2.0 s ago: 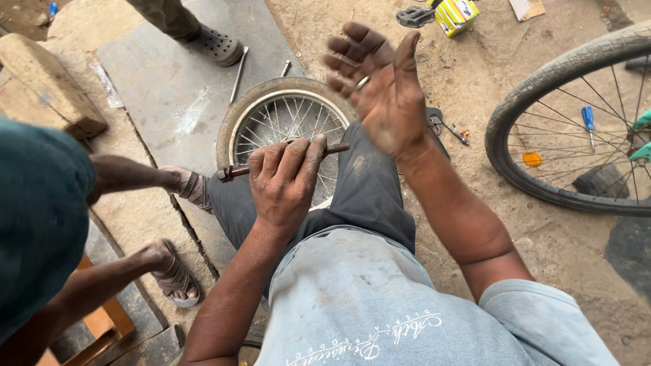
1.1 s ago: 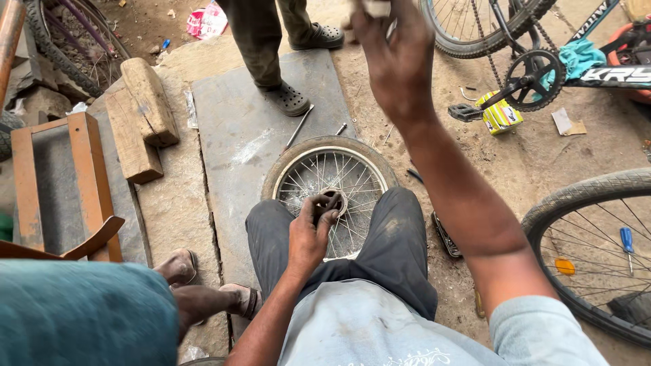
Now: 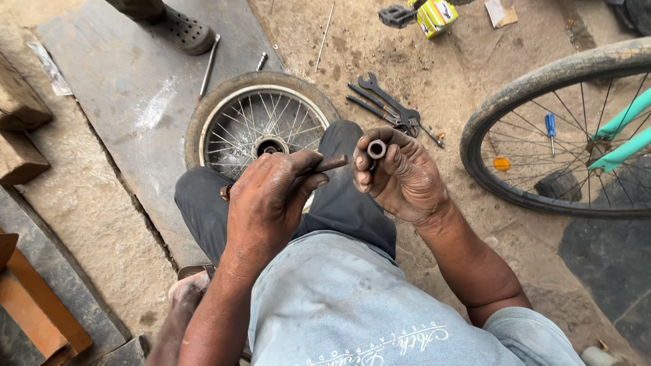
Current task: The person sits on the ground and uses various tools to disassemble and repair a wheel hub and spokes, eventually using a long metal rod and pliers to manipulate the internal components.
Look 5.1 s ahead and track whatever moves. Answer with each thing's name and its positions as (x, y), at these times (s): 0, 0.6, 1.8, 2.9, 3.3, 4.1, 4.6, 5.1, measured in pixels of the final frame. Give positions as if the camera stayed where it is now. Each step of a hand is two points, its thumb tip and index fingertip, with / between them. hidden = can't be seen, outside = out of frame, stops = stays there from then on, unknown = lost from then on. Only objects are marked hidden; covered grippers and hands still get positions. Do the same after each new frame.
long rusty axle bolt: (285, 177) (286, 188) (275, 199) (279, 200) (286, 201) (331, 208) (330, 206) (328, 212)
small rusty nut: (376, 149) (361, 176) (357, 183) (352, 183) (351, 192) (336, 206) stops
left hand: (328, 179)/(317, 160) (329, 194)/(321, 172) (321, 189)/(319, 191) (325, 199)/(311, 184) (327, 204)/(311, 198) (334, 218)/(339, 196) (330, 211)/(330, 188) (327, 227)/(334, 217)
right hand: (396, 152)/(368, 145) (365, 189)/(362, 164) (354, 184)/(353, 179) (346, 198)/(344, 174) (344, 203)/(342, 182) (337, 229)/(307, 204) (328, 221)/(311, 199) (331, 229)/(304, 210)

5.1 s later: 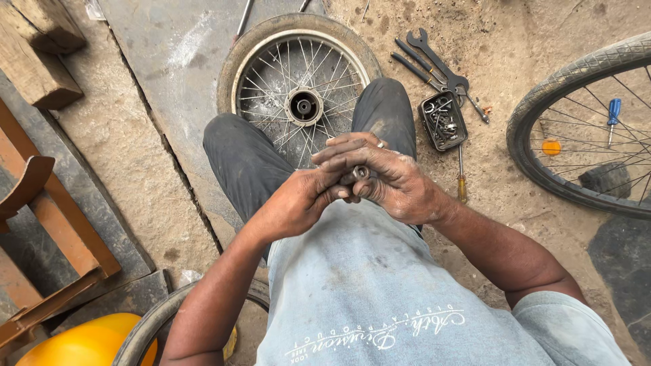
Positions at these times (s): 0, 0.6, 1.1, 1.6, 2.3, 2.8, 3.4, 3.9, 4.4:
long rusty axle bolt: (350, 177) (348, 167) (348, 193) (351, 155) (334, 151) (324, 125) (322, 115) (316, 118) (321, 113)
small rusty nut: (360, 172) (355, 165) (358, 193) (363, 154) hidden hidden hidden hidden hidden
left hand: (347, 193)/(355, 183) (333, 170)/(338, 150) (344, 205)/(355, 190) (340, 156)/(342, 149) (326, 160)/(322, 159) (313, 133)/(310, 136) (320, 126)/(312, 129) (305, 130)/(296, 135) (300, 110)/(298, 114)
right hand: (355, 196)/(327, 171) (344, 185)/(335, 166) (360, 219)/(321, 192) (348, 173)/(338, 149) (351, 162)/(376, 138) (349, 131)/(354, 85) (340, 116)/(350, 83) (332, 109)/(348, 85) (333, 123)/(348, 113)

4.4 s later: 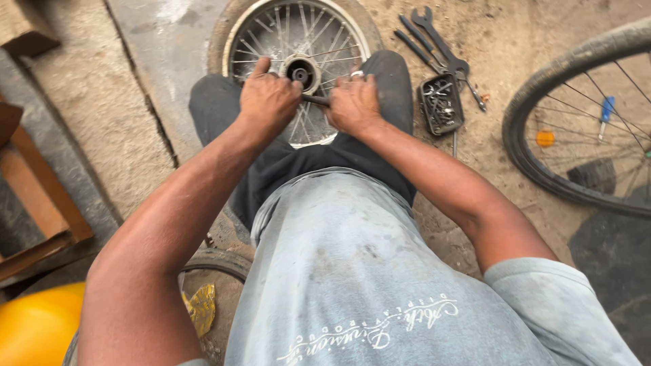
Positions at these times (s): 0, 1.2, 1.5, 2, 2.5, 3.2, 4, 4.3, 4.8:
long rusty axle bolt: (309, 99) (191, 218) (173, 228) (188, 111) (326, 58) (336, 56) (343, 49) stops
small rusty nut: hidden (195, 198) (174, 213) (205, 75) (378, 44) (389, 38) (395, 32) (398, 32) (403, 41)
pliers with black and yellow handles: (424, 47) (461, 6) (460, 14) outside (452, 102) (412, 86) (416, 71) (419, 72) (413, 80)
left hand: (288, 94)/(285, 98) (183, 201)/(177, 207) (176, 205)/(167, 210) (198, 111)/(195, 119) (326, 64)/(315, 66) (341, 62)/(324, 61) (347, 55)/(332, 51) stops
right hand: (321, 109)/(338, 100) (414, 24)/(433, 34) (420, 36)/(430, 49) (416, 104)/(443, 76) (425, 164)/(433, 163) (382, 137)/(401, 117) (368, 130)/(373, 129) (369, 130)/(373, 131) (360, 137)/(364, 116)

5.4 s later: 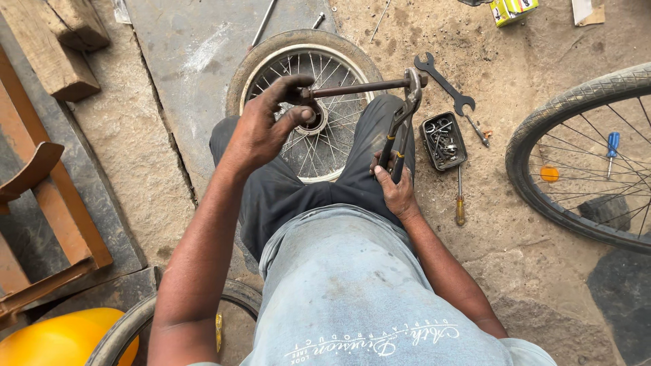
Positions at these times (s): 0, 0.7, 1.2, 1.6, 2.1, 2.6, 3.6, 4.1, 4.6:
long rusty axle bolt: (356, 88) (353, 94) (384, 89) (392, 84) (386, 90) (361, 56) (311, 125) (333, 142) (310, 151)
small rusty nut: (422, 80) (412, 84) (435, 78) (443, 67) (437, 69) (417, 28) (363, 112) (379, 133) (362, 133)
pliers with black and yellow handles: (401, 126) (396, 130) (364, 143) (367, 145) (365, 150) (337, 121) (274, 180) (296, 188) (278, 200)
left hand: (312, 112)/(306, 81) (310, 107)/(311, 94) (345, 105)/(343, 93) (349, 103)/(349, 92) (348, 108)/(349, 102) (374, 155)/(360, 158) (294, 214)/(288, 203) (311, 223)/(301, 211) (303, 227)/(297, 215)
right hand: (376, 168)/(376, 156) (376, 173)/(376, 157) (361, 183)/(374, 149) (359, 188)/(370, 159) (358, 193)/(371, 185) (349, 181)/(354, 169) (352, 150)/(359, 121) outside outside

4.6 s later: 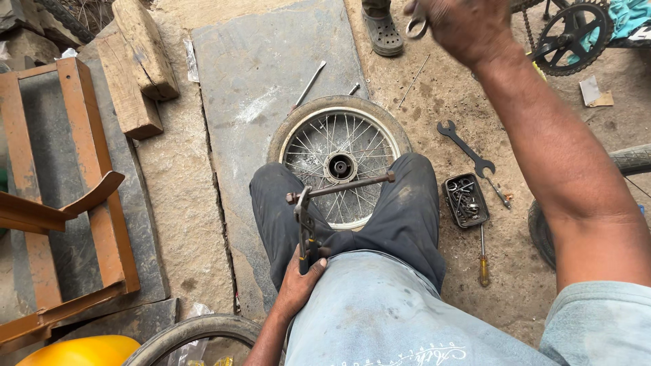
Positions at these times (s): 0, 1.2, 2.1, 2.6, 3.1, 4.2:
long rusty axle bolt: (341, 188) (310, 159) (319, 169) (329, 172) (332, 174) (336, 176)
small rusty nut: (391, 177) (348, 144) (358, 159) (371, 167) (373, 172) (377, 180)
pliers with black and yellow handles: (305, 230) (282, 211) (289, 212) (296, 211) stops
silver ring wrench: (419, 22) (367, 138) (382, 149) (401, 143) (408, 150) (420, 162)
left hand: (327, 259)/(321, 247) (305, 246)/(311, 237) (308, 251)/(314, 241) (310, 253)/(319, 244) stops
right hand: (410, 6)/(419, 17) (357, 156)/(350, 134) (371, 172)/(360, 146) (379, 177)/(367, 157) (373, 182)/(371, 156) (382, 196)/(381, 170)

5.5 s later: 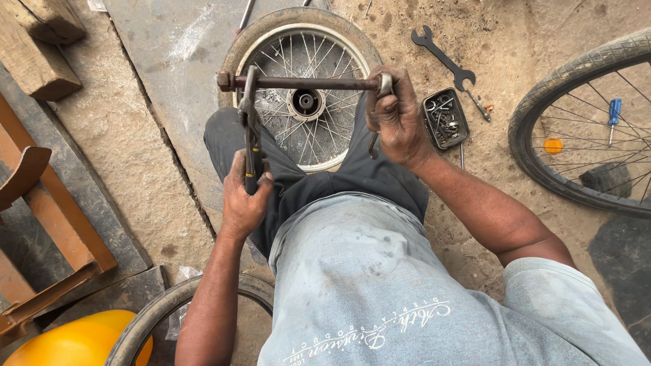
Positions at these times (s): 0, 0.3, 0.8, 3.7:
long rusty axle bolt: (302, 83) (291, 81) (268, 58) (367, 107)
small rusty nut: (377, 83) (365, 79) (324, 66) (422, 115)
pliers with black and yellow handles: (251, 130) (246, 120) (235, 100) (318, 148)
silver ring wrench: (378, 116) (368, 138) (368, 127) (473, 73)
left hand: (268, 175)/(263, 157) (248, 153)/(237, 134) (248, 146)/(224, 131) (323, 202)/(320, 192)
right hand: (385, 101)/(366, 83) (385, 87)/(348, 93) (379, 162)/(371, 122) (418, 40)/(420, 35)

